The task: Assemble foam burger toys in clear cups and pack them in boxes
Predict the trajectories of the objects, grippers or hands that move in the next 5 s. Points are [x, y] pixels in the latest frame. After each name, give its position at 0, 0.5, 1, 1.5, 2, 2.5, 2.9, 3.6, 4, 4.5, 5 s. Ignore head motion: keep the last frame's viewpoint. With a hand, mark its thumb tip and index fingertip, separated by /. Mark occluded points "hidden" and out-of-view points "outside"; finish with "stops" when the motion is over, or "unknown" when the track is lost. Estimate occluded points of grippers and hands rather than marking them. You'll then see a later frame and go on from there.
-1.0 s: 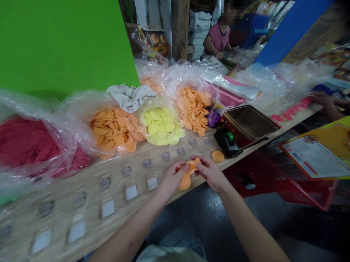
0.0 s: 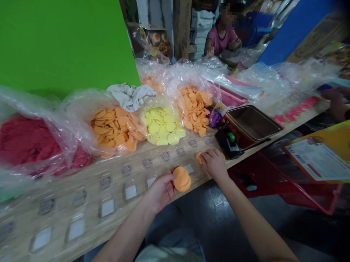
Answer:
orange foam disc: hidden hidden [180, 173] [188, 159] [186, 168] hidden hidden hidden hidden [189, 172] [189, 172]
stack of orange foam discs: [182, 179] [183, 176] [175, 180] [163, 168] [170, 171] [170, 176] stops
orange foam disc: hidden hidden hidden hidden hidden hidden hidden hidden [151, 173] [149, 180] [149, 182]
orange foam disc: hidden hidden hidden hidden hidden hidden hidden [104, 161] [130, 193] stops
left hand: [180, 176]/[180, 167] [178, 180]/[178, 173] [175, 179]/[177, 175] [159, 171]/[163, 165] [179, 193]/[176, 179] [131, 190]/[136, 180] [100, 171]/[107, 165] [95, 164]/[104, 165] [120, 195]/[120, 199] [115, 198]/[124, 192] [59, 223]/[58, 212]
right hand: [201, 157]/[201, 157] [188, 166]/[190, 166] [177, 178]/[179, 166] [187, 164]/[185, 159] [187, 186]/[184, 175] [117, 138]/[112, 129] [120, 125]/[121, 125] [114, 129]/[115, 123] [139, 171]/[138, 170] [142, 188]/[139, 184] [89, 203]/[94, 197]

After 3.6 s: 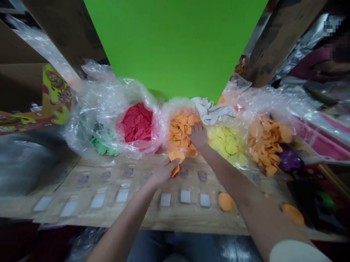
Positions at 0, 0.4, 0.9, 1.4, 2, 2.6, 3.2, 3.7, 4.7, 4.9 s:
orange foam disc: hidden [210, 189] [206, 194] [206, 198] stops
orange foam disc: [176, 157] [187, 196] [188, 194] [187, 195] stops
orange foam disc: hidden hidden hidden [164, 186] [162, 197] [160, 200] stops
stack of orange foam discs: hidden hidden hidden hidden hidden hidden [177, 143] [150, 172] [104, 222] [86, 218]
left hand: [179, 159]/[180, 162] [187, 196]/[185, 199] [183, 197]/[190, 195] [148, 194]/[145, 183] [166, 226]/[166, 204] [175, 143]/[179, 138] [174, 134]/[179, 136] [154, 166]/[155, 163] [105, 222]/[111, 206] [86, 219]/[92, 210]
right hand: [189, 132]/[189, 127] [209, 184]/[206, 181] [208, 202]/[203, 195] [166, 189]/[165, 185] [175, 176]/[172, 172] [188, 136]/[190, 133] [186, 133]/[185, 127] [181, 145]/[182, 141] [117, 206]/[116, 201] [135, 188]/[138, 180]

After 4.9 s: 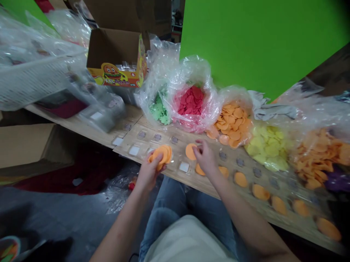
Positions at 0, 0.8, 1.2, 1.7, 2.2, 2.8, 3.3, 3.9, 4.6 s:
stack of orange foam discs: [161, 155] [135, 152] [142, 155] [114, 148] [93, 156] [106, 148] [91, 153] [166, 149] hidden
orange foam disc: [191, 151] [185, 163] stops
orange foam disc: hidden hidden hidden [148, 153] hidden hidden hidden hidden [160, 149]
orange foam disc: hidden hidden hidden hidden hidden hidden [112, 141] [117, 136] [117, 136]
left hand: [164, 155]/[161, 153] [138, 149]/[134, 149] [140, 149]/[143, 151] [119, 148]/[114, 144] [100, 152]/[96, 148] [106, 148]/[105, 146] [88, 149]/[89, 148] [164, 148]/[163, 144] [233, 136]/[231, 132]
right hand: [193, 149]/[192, 144] [169, 148]/[168, 144] [153, 150]/[153, 150] [148, 151]/[147, 150] [127, 145]/[128, 140] [107, 142]/[109, 142] [109, 136]/[109, 132] [170, 147]/[171, 147] [270, 136]/[267, 131]

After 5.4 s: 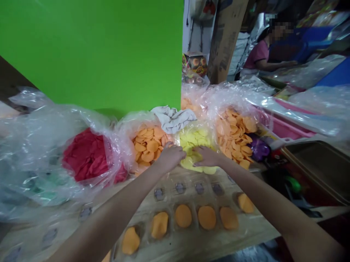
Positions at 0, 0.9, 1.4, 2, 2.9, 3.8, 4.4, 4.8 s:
stack of yellow foam discs: hidden hidden [193, 171] [235, 222] [241, 224] [232, 223] [228, 233] [229, 242]
left hand: [183, 158]/[183, 160] [175, 147]/[178, 148] [190, 159]/[197, 153] [240, 209]/[242, 212] [252, 219]/[246, 215] [240, 223]/[236, 211] [235, 244]/[239, 223] [240, 253]/[238, 227]
right hand: [194, 165]/[193, 150] [199, 138]/[198, 133] [199, 175]/[200, 162] [289, 208]/[284, 198] [266, 218]/[265, 202] [256, 207]/[253, 200] [248, 212]/[243, 203] [244, 223]/[236, 211]

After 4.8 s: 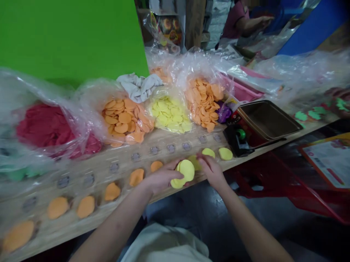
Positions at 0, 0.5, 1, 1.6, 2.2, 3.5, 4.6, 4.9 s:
stack of yellow foam discs: [183, 173] [150, 174] [127, 166] hidden hidden hidden hidden hidden
yellow foam disc: hidden [178, 166] [196, 163] stops
yellow foam disc: hidden hidden [153, 170] [152, 174] [151, 178] stops
yellow foam disc: hidden hidden hidden [146, 175] [153, 171] stops
yellow foam disc: hidden hidden hidden hidden [132, 186] [145, 176] stops
yellow foam disc: hidden hidden hidden hidden hidden hidden [80, 206] [91, 206]
yellow foam disc: hidden hidden hidden hidden hidden hidden [38, 261] outside
left hand: [188, 176]/[191, 164] [152, 172]/[155, 168] [133, 167]/[134, 159] [125, 178]/[130, 170] [83, 203]/[89, 189] [121, 185]/[128, 177] [49, 232]/[60, 226] [48, 242]/[55, 225]
right hand: [198, 163]/[195, 158] [176, 165]/[174, 162] [151, 184]/[147, 172] [136, 179]/[133, 176] [108, 197]/[106, 194] [169, 129]/[169, 129] [64, 212]/[65, 207] [79, 215]/[77, 206]

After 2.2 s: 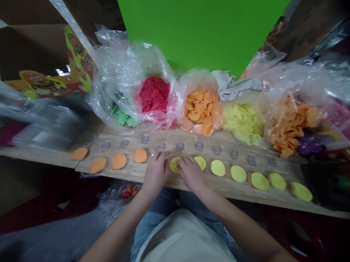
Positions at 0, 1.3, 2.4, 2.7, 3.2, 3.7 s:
yellow foam disc: [176, 165] [189, 163] stops
yellow foam disc: hidden hidden [155, 161] [159, 165] [158, 168] [158, 168]
yellow foam disc: hidden hidden hidden hidden [137, 165] [139, 156]
yellow foam disc: hidden hidden [145, 182] [144, 187] [124, 163] [118, 161]
left hand: [168, 161]/[172, 153] [201, 163]/[207, 160] [150, 169]/[151, 168] [148, 175]/[149, 166] [115, 162]/[118, 160] [114, 161]/[116, 153]
right hand: [178, 166]/[176, 162] [238, 134]/[235, 133] [155, 160]/[153, 157] [160, 168]/[158, 160] [134, 160]/[137, 160] [139, 155]/[139, 151]

